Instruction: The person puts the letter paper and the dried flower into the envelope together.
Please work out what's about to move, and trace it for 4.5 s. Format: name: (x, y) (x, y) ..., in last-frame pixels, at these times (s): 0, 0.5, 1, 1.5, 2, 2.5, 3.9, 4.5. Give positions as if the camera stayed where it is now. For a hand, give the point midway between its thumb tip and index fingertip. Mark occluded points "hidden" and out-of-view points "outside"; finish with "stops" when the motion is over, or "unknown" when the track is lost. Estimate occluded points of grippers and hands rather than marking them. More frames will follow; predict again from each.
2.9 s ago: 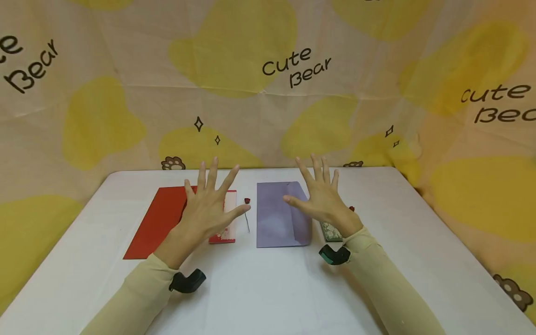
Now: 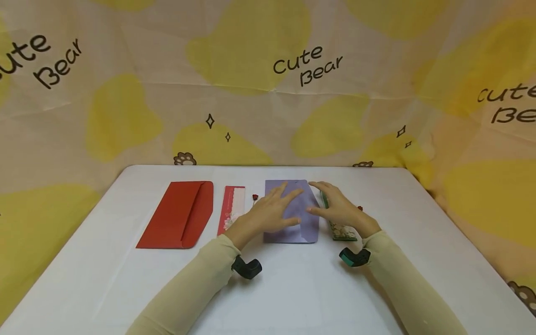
left hand: (299, 206) (299, 210) (301, 215) (299, 215) (297, 217) (298, 219) (297, 215) (296, 214)
right hand: (306, 195) (304, 201) (303, 205) (304, 209) stops

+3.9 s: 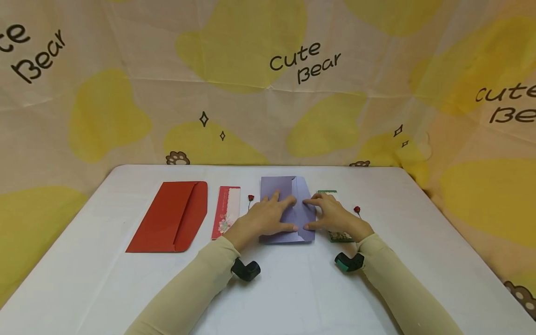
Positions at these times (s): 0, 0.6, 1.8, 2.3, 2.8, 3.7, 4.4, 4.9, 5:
right hand: (301, 214) (301, 214) (317, 203) (327, 203) (331, 203) (332, 209) stops

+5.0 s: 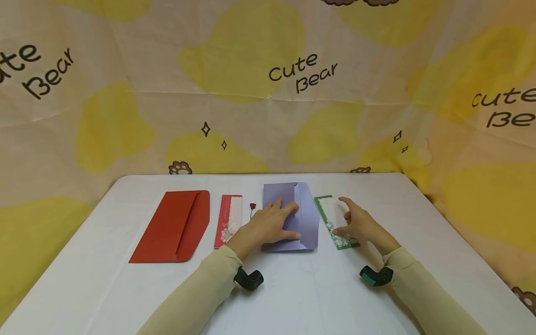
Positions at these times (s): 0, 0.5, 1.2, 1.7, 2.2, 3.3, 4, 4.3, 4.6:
green and white floral letter paper: (337, 221) (337, 220) (337, 220) (338, 219) (338, 215) (333, 211) (326, 214) stops
right hand: (333, 216) (333, 214) (331, 217) (332, 214) (335, 208) (333, 205) (327, 208) stops

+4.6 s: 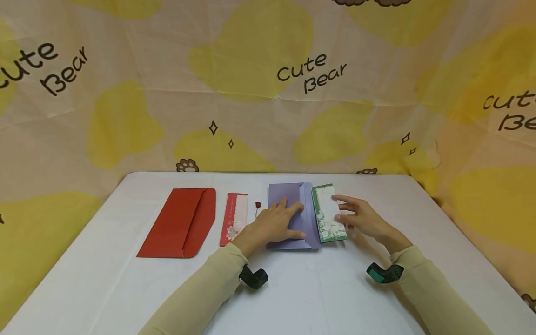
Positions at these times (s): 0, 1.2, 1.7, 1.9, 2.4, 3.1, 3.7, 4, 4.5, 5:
green and white floral letter paper: (329, 213) (318, 214) (316, 214) (314, 214) (310, 214) (306, 215) (304, 215) stops
right hand: (330, 208) (320, 209) (316, 209) (315, 209) (310, 209) (306, 210) (304, 210) (303, 209) (300, 209) (297, 209)

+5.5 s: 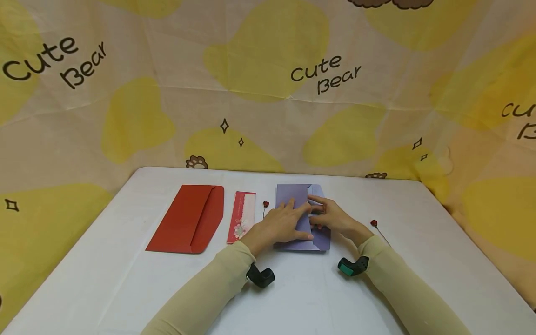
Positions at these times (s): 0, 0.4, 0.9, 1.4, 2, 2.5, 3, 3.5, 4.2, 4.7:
right hand: (306, 208) (306, 207) (305, 208) (305, 208) (311, 208) (315, 204) (322, 200) (327, 198) (337, 197) (351, 200)

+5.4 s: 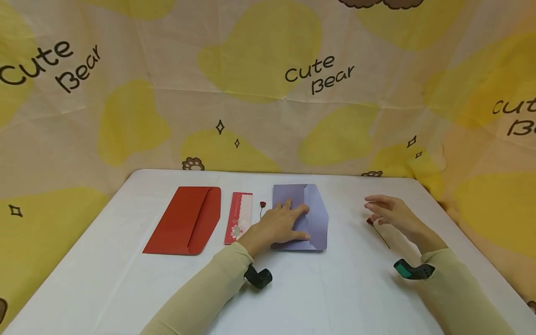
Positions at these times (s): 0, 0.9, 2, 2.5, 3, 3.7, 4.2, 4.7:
right hand: (365, 203) (375, 215) (373, 232) (373, 233) (374, 233) (374, 232) (375, 231) (377, 229)

